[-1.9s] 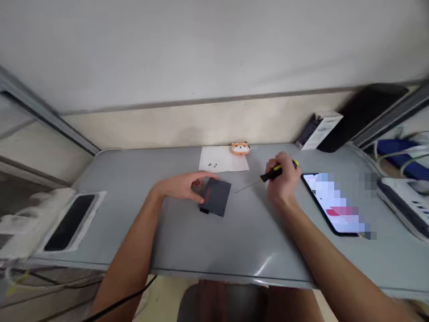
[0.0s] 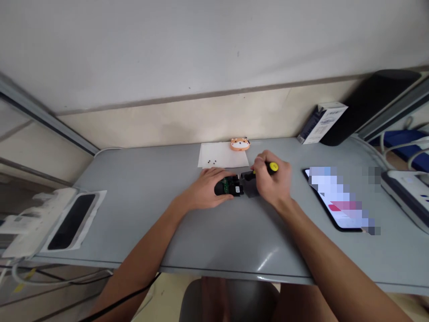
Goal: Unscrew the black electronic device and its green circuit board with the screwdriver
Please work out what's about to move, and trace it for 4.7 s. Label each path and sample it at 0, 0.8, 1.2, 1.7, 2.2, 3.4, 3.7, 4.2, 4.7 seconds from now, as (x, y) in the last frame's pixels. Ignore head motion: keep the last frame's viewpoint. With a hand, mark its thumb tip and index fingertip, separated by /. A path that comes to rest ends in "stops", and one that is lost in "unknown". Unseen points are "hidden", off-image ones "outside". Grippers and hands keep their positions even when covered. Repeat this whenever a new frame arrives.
black and yellow screwdriver: (259, 172) (247, 156) (243, 157) (244, 157) (246, 157) (250, 152) (244, 155) (246, 156) (248, 155)
left hand: (232, 197)/(238, 178) (232, 196)/(233, 187) stops
right hand: (255, 159)/(259, 174) (246, 136)/(246, 146) (249, 139)/(237, 143) (259, 131)/(249, 146) (261, 131)/(256, 148) (264, 125)/(254, 144) (258, 132)/(251, 145) (257, 131)/(256, 145) (260, 128)/(257, 145)

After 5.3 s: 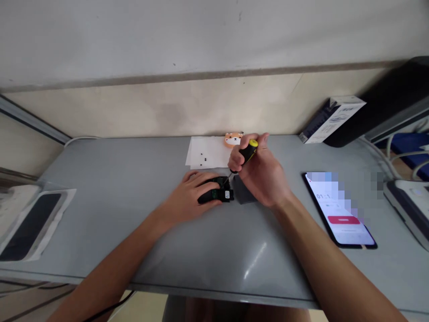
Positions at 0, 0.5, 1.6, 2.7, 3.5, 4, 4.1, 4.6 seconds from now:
black and yellow screwdriver: (242, 158) (243, 160) (243, 160) (257, 156) (224, 171) (202, 160) (201, 160) (206, 157)
left hand: (221, 199)/(220, 191) (220, 200)/(218, 189) (220, 200)/(219, 188) (218, 153)/(219, 158) (200, 176)/(199, 179) (200, 176)/(198, 186) stops
right hand: (268, 122)/(244, 149) (255, 132)/(244, 158) (257, 132)/(245, 159) (289, 116)/(274, 149) (248, 138)/(244, 170) (201, 129)/(203, 147) (200, 127)/(201, 146) (208, 117)/(211, 139)

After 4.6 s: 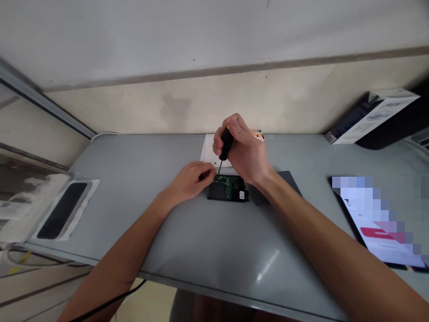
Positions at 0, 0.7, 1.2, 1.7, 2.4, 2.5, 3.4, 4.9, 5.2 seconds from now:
right hand: (229, 110)/(229, 134) (240, 100)/(234, 130) (225, 111)/(224, 135) (230, 108)/(226, 128) (245, 97)/(230, 127) (238, 103)/(234, 129) (231, 105)/(227, 133) (230, 113)/(224, 130) (242, 108)/(238, 126)

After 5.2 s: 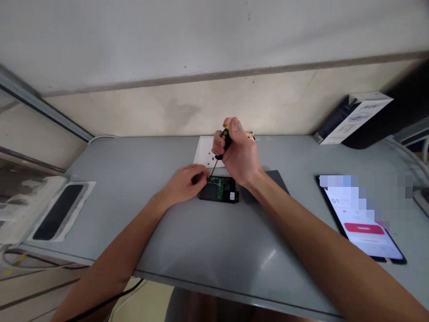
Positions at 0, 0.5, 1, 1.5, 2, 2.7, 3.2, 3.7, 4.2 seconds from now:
black and yellow screwdriver: (221, 152) (222, 151) (221, 150) (219, 151) (218, 151) (217, 152) (215, 153) (212, 156) (216, 154)
right hand: (229, 112)/(226, 128) (227, 111)/(227, 133) (234, 104)/(222, 132) (236, 106)/(217, 126) (236, 106)/(216, 131) (237, 107)/(218, 143) (226, 113)/(216, 147) (225, 114)/(215, 151) (227, 113)/(219, 149)

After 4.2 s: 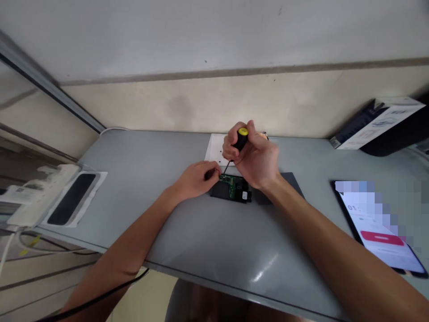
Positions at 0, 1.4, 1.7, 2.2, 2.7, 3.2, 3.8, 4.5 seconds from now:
black and yellow screwdriver: (235, 149) (234, 151) (233, 152) (234, 152) (236, 151) (234, 152) (236, 150) (260, 131)
left hand: (215, 173)/(219, 177) (216, 173)/(218, 178) (216, 173)/(218, 178) (216, 174)/(218, 178) (216, 174)/(218, 178) (215, 173)/(217, 178) (215, 173)/(217, 177) (224, 169)/(225, 165)
right hand: (251, 108)/(239, 145) (250, 108)/(241, 146) (251, 107)/(240, 148) (249, 107)/(241, 147) (250, 107)/(241, 147) (256, 105)/(238, 146) (259, 104)/(238, 146) (305, 65)/(276, 117)

